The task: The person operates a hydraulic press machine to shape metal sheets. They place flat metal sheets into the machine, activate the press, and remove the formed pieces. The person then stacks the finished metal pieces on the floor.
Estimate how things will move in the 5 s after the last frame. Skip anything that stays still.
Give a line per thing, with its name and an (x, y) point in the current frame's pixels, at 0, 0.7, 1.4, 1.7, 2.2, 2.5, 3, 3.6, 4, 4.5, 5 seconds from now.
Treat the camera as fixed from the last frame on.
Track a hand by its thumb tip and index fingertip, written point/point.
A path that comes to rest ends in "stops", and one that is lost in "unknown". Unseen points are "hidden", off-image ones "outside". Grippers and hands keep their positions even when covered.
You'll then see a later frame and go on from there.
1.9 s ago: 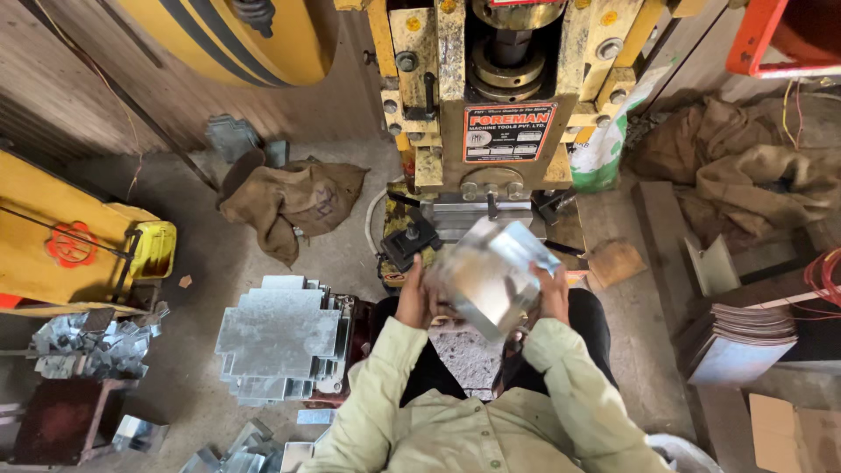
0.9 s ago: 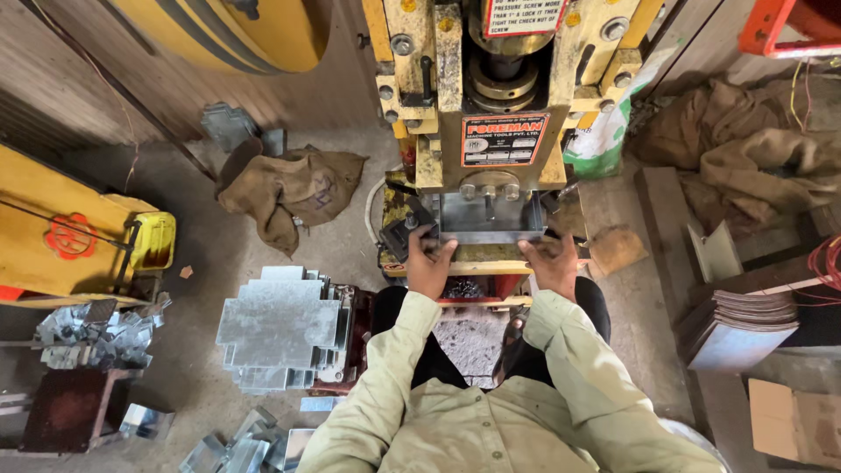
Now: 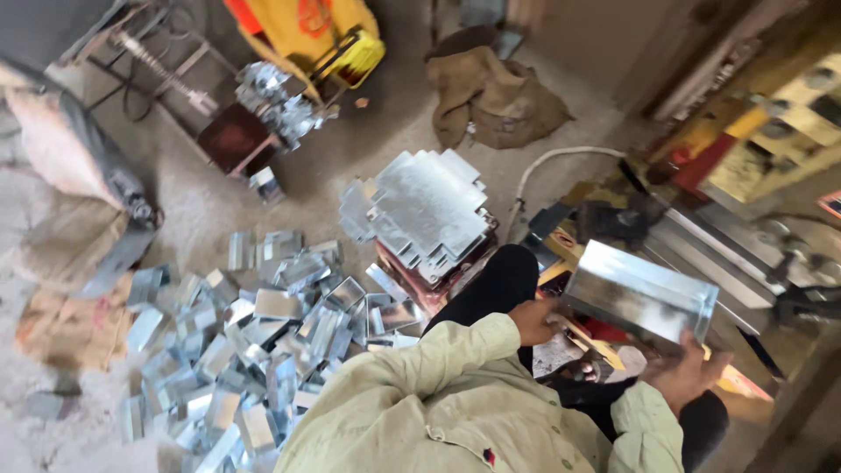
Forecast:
notched metal sheet: (427, 204) (427, 204) (427, 204) (433, 210) (515, 226) (613, 312) (659, 297) (670, 294) (678, 284) (698, 299) (665, 298)
left hand: (559, 327)/(563, 308) (497, 194)/(494, 174) (412, 230)/(388, 204) (395, 236)/(379, 239) (472, 215)/(466, 219) (574, 271)/(566, 272) (583, 286)/(590, 285) (602, 264)/(608, 270) (596, 251)/(609, 260) (618, 296)/(646, 292) (604, 286)/(597, 289)
right hand: (686, 338)/(714, 333) (550, 298)/(540, 291) (556, 346)/(554, 339) (559, 341)/(560, 334) (595, 341)/(587, 324) (627, 387)/(655, 357) (682, 374)/(709, 357) (737, 373)/(715, 355) (778, 369)/(738, 348) (633, 422)/(600, 409) (685, 388)/(713, 369)

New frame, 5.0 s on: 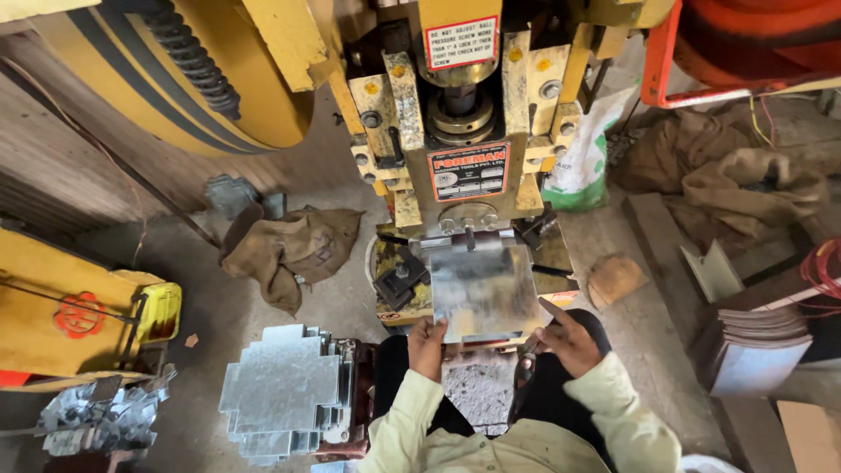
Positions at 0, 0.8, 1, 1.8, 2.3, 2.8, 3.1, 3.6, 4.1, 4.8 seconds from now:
notched metal sheet: (482, 289) (478, 281) (480, 276) (473, 281) (474, 275) (475, 259) (476, 261) (479, 275) (473, 261) (476, 260)
left hand: (442, 320)/(443, 326) (414, 305)/(440, 310) (410, 305)/(440, 312) (441, 314)/(437, 300) (448, 323)/(454, 338) (485, 330)/(482, 329) (479, 283)/(475, 303) (391, 296)/(439, 284) (434, 294)/(427, 282) (437, 287)/(417, 281)
right hand: (544, 332)/(545, 303) (555, 294)/(532, 294) (561, 288)/(534, 298) (491, 316)/(482, 315) (490, 308)/(483, 315) (508, 312)/(493, 322) (540, 304)/(505, 319) (528, 285)/(526, 262) (504, 286)/(517, 250) (504, 282)/(530, 252)

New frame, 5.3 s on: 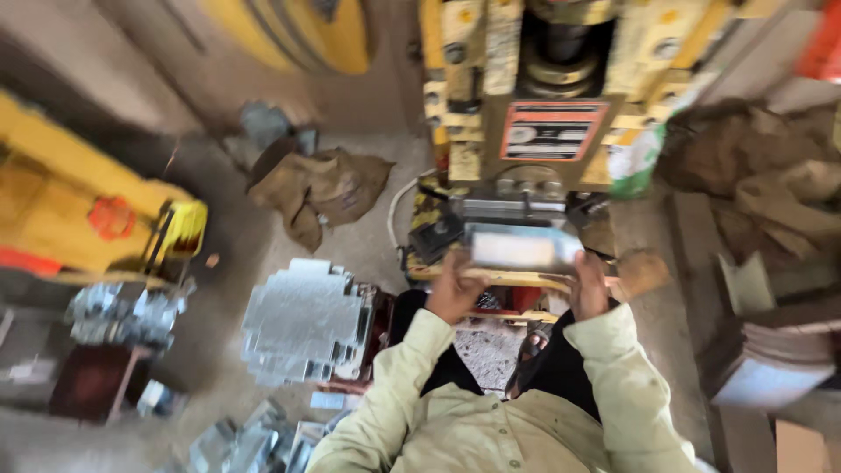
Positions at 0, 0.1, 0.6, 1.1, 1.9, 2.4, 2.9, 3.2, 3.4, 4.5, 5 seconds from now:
notched metal sheet: (522, 250) (525, 267) (378, 324) hidden hidden hidden hidden hidden hidden hidden hidden
left hand: (486, 278)/(468, 258) (488, 305)/(475, 286) (496, 353)/(494, 341) (449, 332)/(443, 319) (415, 267)/(405, 257) (412, 254)/(401, 254) (395, 349)/(394, 334) (379, 366)/(376, 352) (402, 355)/(400, 341) (626, 308)/(628, 278) (599, 317)/(608, 283)
right hand: (580, 257)/(567, 251) (579, 273)/(572, 262) (416, 320)/(418, 300) (390, 359)/(378, 358) (487, 331)/(483, 329) (489, 329)/(486, 330) (484, 322)/(477, 324) (472, 321)/(464, 320) (469, 324)/(462, 321) (696, 363)/(696, 352) (753, 333)/(749, 322)

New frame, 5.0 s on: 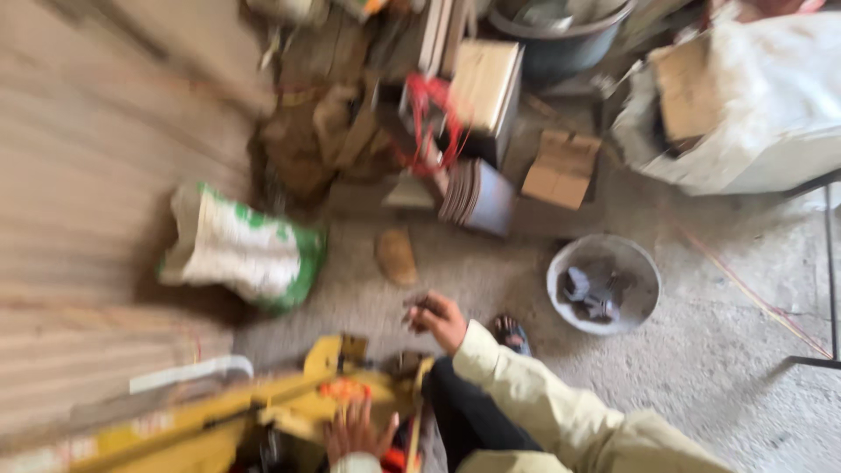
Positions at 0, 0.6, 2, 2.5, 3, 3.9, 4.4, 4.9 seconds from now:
right hand: (417, 309)/(409, 303) (524, 243)/(521, 233) outside outside outside outside outside outside

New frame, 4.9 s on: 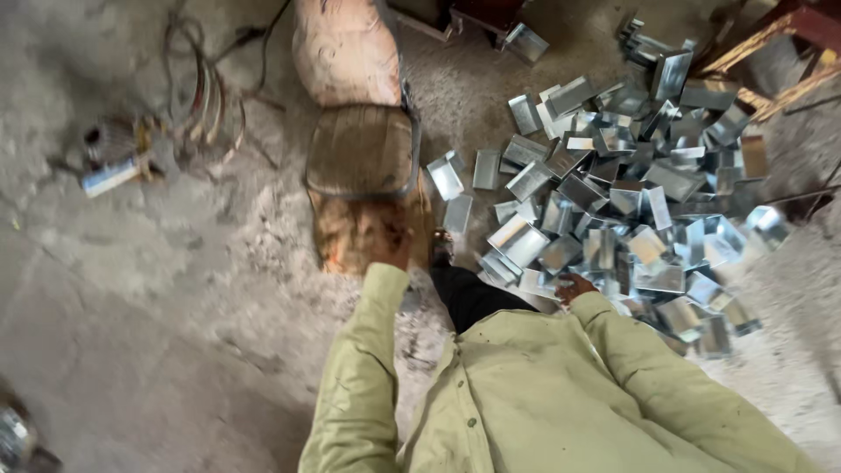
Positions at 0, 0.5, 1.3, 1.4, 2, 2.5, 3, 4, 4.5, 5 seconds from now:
left hand: (410, 232)/(388, 216) (378, 124)/(380, 129) outside outside outside outside outside outside (694, 23)/(705, 41) (679, 38)/(689, 47)
right hand: (551, 282)/(550, 270) (484, 123)/(480, 131) outside outside outside outside outside (671, 44)/(676, 60) (661, 55)/(665, 68) (636, 16)/(618, 23)

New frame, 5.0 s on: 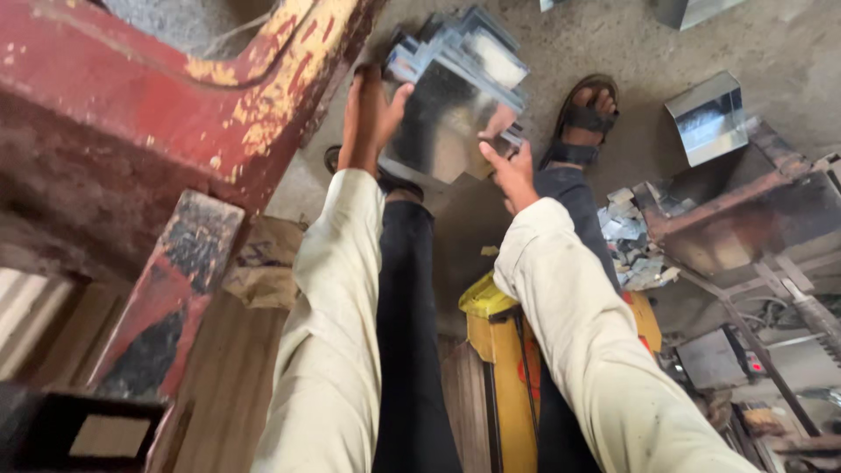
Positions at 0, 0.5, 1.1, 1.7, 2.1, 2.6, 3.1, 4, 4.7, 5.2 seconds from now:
bundle of flat notched metal sheets: (449, 116) (472, 135) outside outside outside outside outside outside hidden hidden
bundle of flat notched metal sheets: hidden (463, 78) (463, 78) (463, 78) (463, 78) (463, 78) (455, 95) (573, 454) outside outside
left hand: (409, 86)/(377, 58) (419, 131)/(393, 114) outside outside outside (419, 207)/(397, 193) (394, 143)/(406, 144) (433, 467)/(424, 440) unknown
right hand: (488, 145)/(508, 134) (522, 153)/(531, 150) outside/(618, 467) unknown

